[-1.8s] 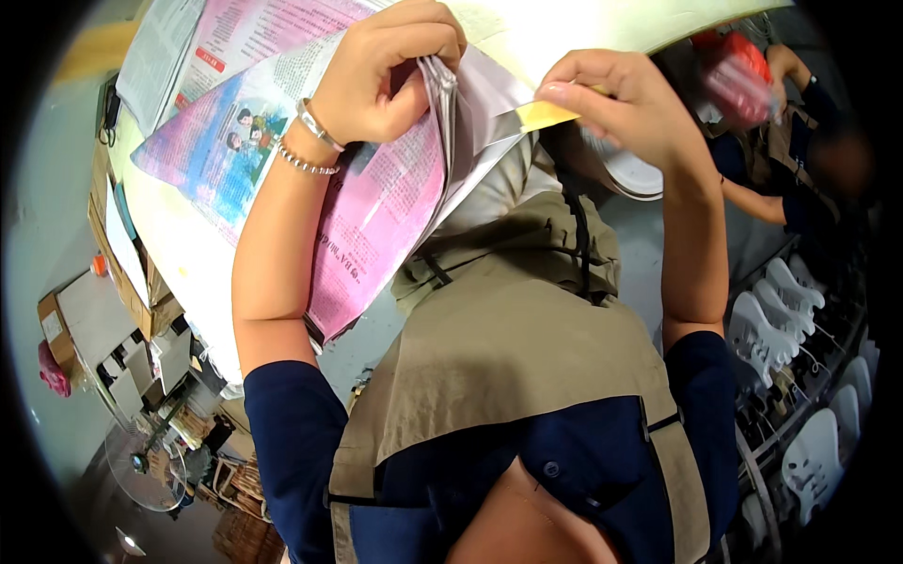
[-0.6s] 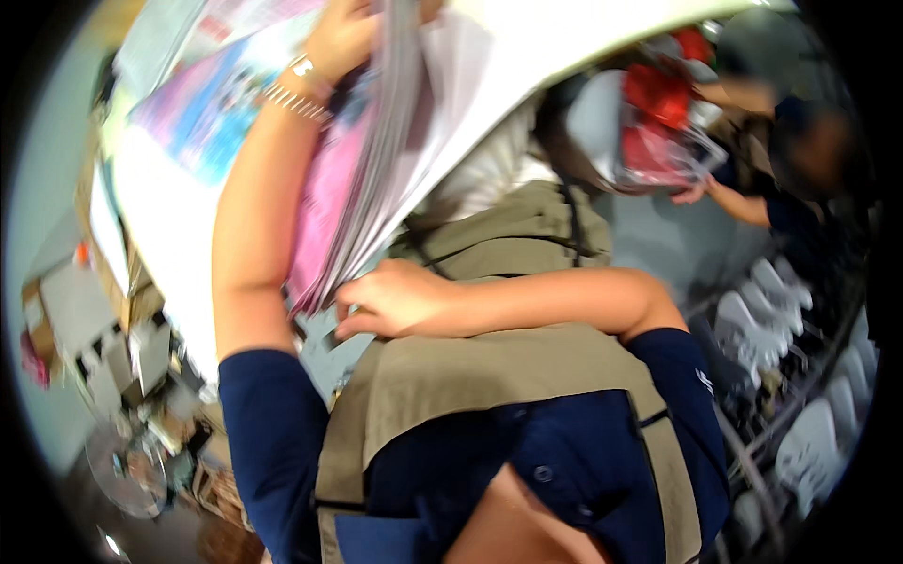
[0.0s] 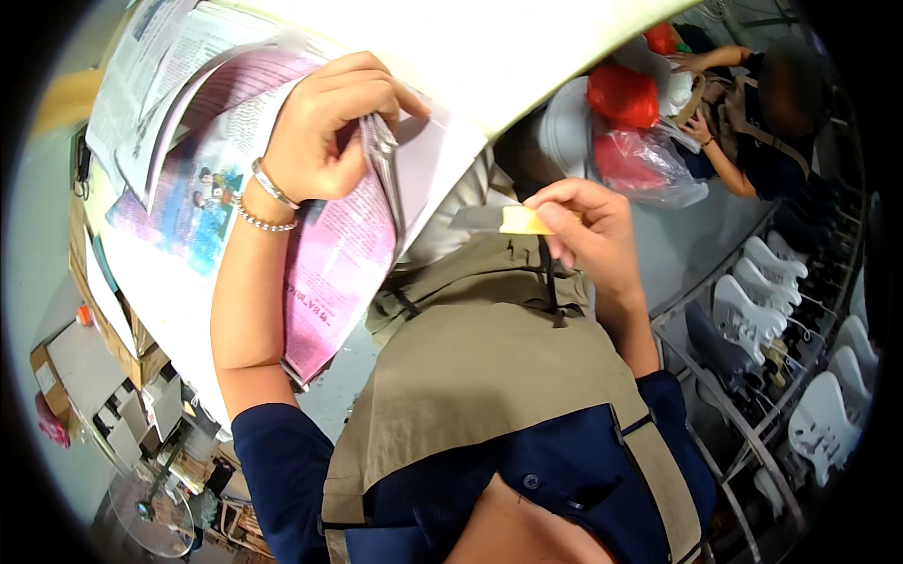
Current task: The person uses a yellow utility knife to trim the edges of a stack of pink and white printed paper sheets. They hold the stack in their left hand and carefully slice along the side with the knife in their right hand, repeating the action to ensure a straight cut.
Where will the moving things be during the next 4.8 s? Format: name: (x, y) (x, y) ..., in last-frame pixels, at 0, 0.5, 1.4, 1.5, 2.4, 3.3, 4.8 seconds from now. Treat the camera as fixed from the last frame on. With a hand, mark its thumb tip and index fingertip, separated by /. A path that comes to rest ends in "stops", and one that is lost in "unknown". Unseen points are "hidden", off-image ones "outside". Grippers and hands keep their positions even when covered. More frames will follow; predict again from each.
yellow utility knife: (514, 220) (488, 206) (494, 198) (494, 198) (511, 137) (502, 154) (433, 78)
stack of pink and white printed sheets: (313, 226) (330, 216) (338, 210) (336, 211) (304, 222) (304, 221) (322, 217)
left hand: (356, 139)/(382, 124) (357, 151)/(370, 126) (367, 156)/(369, 132) (372, 160)/(369, 130) (350, 148)/(373, 131) (370, 148)/(413, 107) (374, 172)/(392, 118)
right hand: (539, 209)/(527, 206) (517, 197)/(498, 193) (522, 187)/(503, 186) (523, 186)/(504, 185) (533, 129)/(527, 126) (520, 145)/(510, 140) (406, 142)/(418, 135)

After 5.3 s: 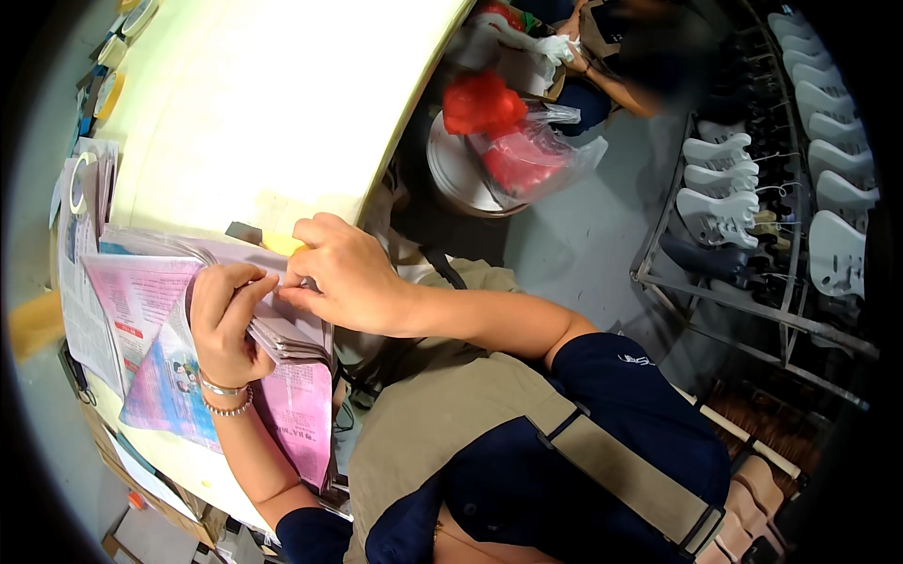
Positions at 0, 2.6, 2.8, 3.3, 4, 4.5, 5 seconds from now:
yellow utility knife: (275, 241) (334, 210) (328, 221) (332, 225) (330, 229) stops
stack of pink and white printed sheets: (257, 374) (221, 365) (228, 360) (231, 358) stops
left hand: (269, 326)/(267, 281) (282, 308)/(290, 277) (272, 307)/(279, 280) (270, 302)/(281, 276) stops
right hand: (287, 295)/(299, 285) (352, 225)/(336, 189) (348, 237)/(334, 205) (356, 230)/(339, 210) unknown

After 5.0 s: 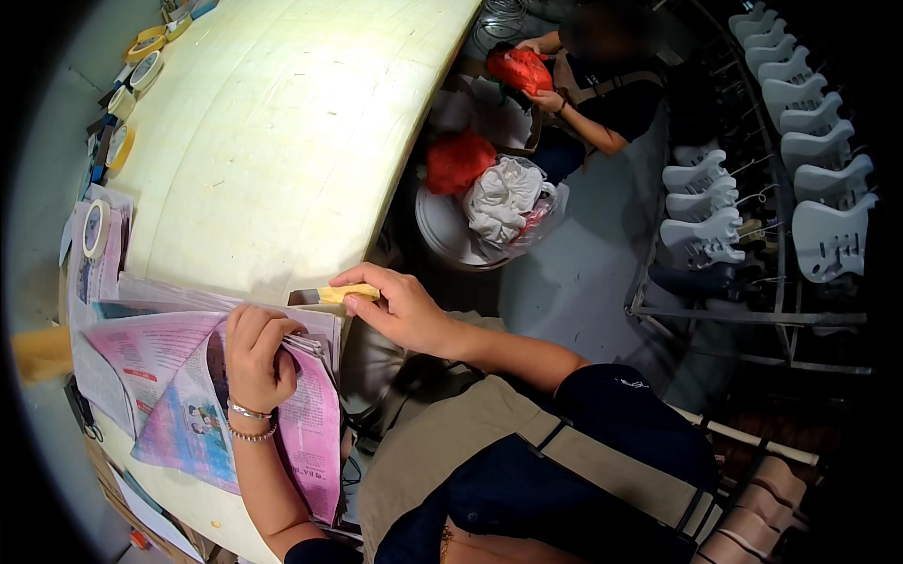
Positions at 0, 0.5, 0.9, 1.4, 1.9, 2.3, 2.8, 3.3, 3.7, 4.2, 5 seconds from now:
yellow utility knife: (333, 295) (335, 295) (335, 296) (350, 268) (349, 291) (334, 287) (328, 310) (329, 322) (334, 328) (334, 349) (341, 348)
stack of pink and white printed sheets: (251, 402) (250, 402) (251, 402) (250, 398) (255, 408) (261, 405) (266, 404) (269, 405) (270, 407) stops
left hand: (280, 351)/(292, 328) (282, 351)/(291, 331) (282, 352)/(292, 330) (274, 354)/(284, 330) (270, 358)/(282, 340) (269, 356)/(287, 337) (271, 355)/(281, 338) (272, 350)/(282, 340) (271, 349)/(280, 342) (268, 355)/(269, 342) (265, 339)/(282, 327)
right hand: (349, 297)/(336, 282) (350, 297)/(337, 281) (350, 299)/(337, 283) (366, 259)/(357, 255) (349, 268)/(350, 275) (320, 263)/(328, 277) (316, 295)/(322, 299) (318, 307)/(325, 311) (323, 317)/(328, 321) (327, 333)/(327, 340) (333, 335)/(334, 339)

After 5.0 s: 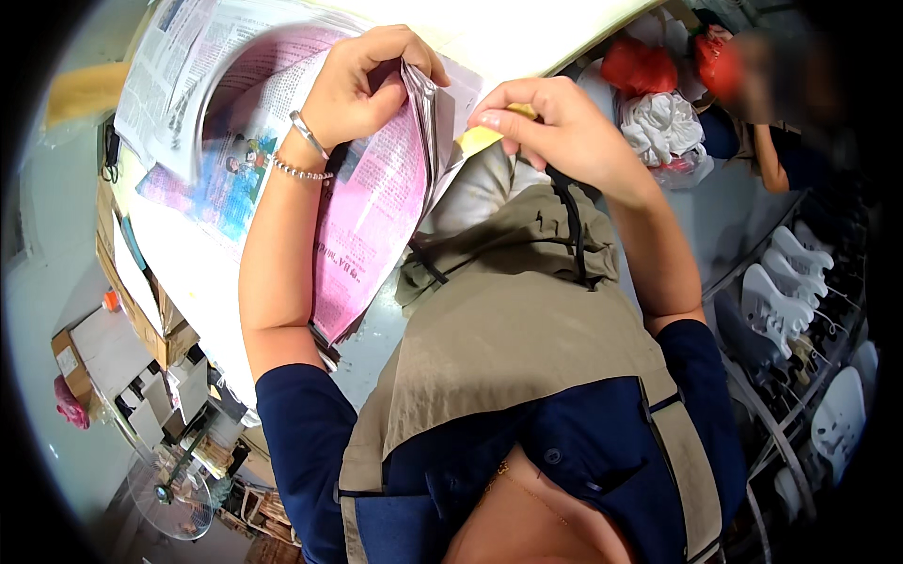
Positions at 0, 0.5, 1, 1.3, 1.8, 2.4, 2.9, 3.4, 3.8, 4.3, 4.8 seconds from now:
yellow utility knife: (478, 140) (439, 201) (368, 324) (467, 245) (552, 121) (565, 109) (541, 118) (539, 112) (574, 82) (595, 61) (537, 83)
stack of pink and white printed sheets: (339, 176) (328, 201) (318, 206) (327, 199) (340, 164) (338, 165) (339, 164) (335, 165) (339, 142) (323, 129) (322, 146)
left hand: (388, 88)/(420, 83) (387, 62)/(383, 76) (298, 19)/(333, 31) (366, 63)/(373, 80) (434, 121)/(408, 104) (396, 120)/(407, 104) (430, 146)/(406, 106) (397, 120)/(405, 105) (438, 148)/(390, 111) (411, 142)/(366, 99) (415, 123)/(368, 97)
right hand: (481, 118)/(474, 127) (442, 186)/(437, 192) (369, 317)/(367, 316) (488, 231)/(474, 230) (574, 121)/(559, 113) (589, 110)/(577, 98) (561, 118)/(551, 108) (565, 113)/(554, 106) (592, 90)/(581, 78) (604, 77)/(589, 65) (526, 123)/(506, 116)

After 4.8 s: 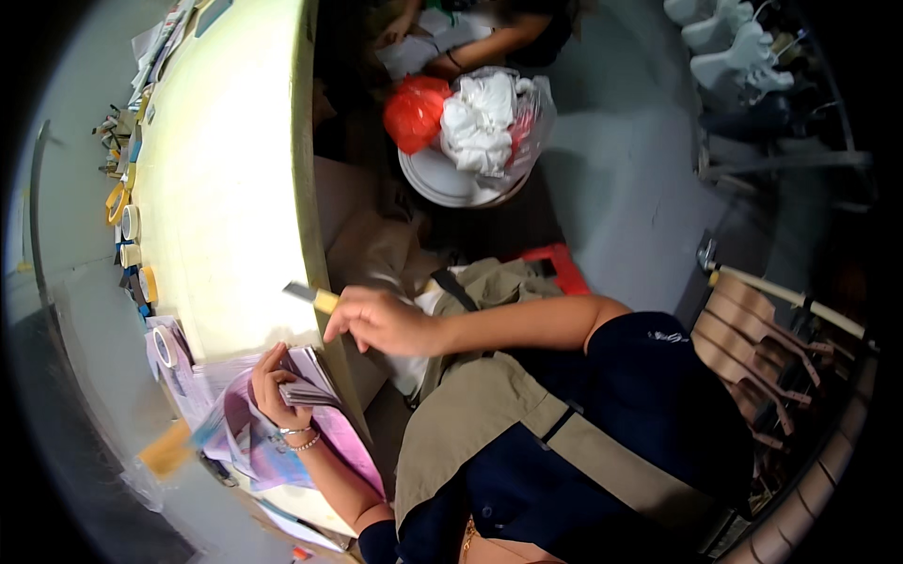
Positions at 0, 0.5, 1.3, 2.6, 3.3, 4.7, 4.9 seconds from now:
yellow utility knife: (323, 299) (296, 321) (297, 330) (294, 318) (292, 319) (426, 114) (437, 97)
right hand: (345, 323)/(330, 337) (320, 354)/(310, 339) (322, 355)/(309, 341) (313, 356)/(317, 344) (312, 352)/(319, 342) (422, 136)/(414, 136) (438, 114)/(429, 110)

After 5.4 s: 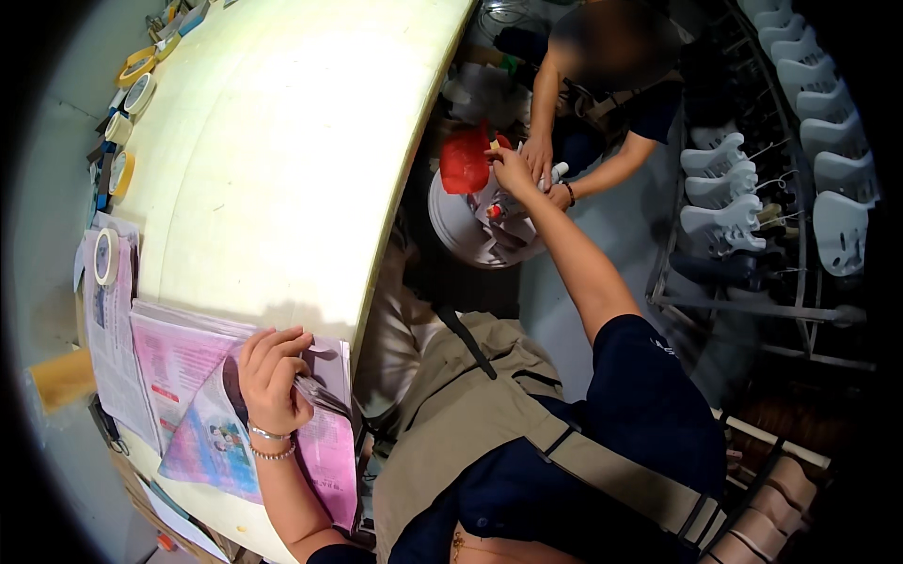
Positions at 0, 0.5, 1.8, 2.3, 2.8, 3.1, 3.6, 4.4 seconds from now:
yellow utility knife: (495, 145) (518, 146) (436, 273) (413, 282) (408, 284) (409, 286) (451, 224) (503, 151)
left hand: (295, 378)/(297, 373) (299, 378)/(296, 374) (309, 383)/(296, 373) (297, 377)/(299, 368) (298, 379)/(299, 368) (297, 378)/(299, 369) (306, 382)/(295, 369) (320, 393)/(292, 377)
right hand: (493, 160)/(485, 153) (515, 155)/(513, 150) (442, 293)/(434, 289) (423, 304)/(414, 301) (420, 306)/(412, 303) (420, 307)/(411, 303) (483, 147)/(480, 141) (500, 163)/(495, 158)

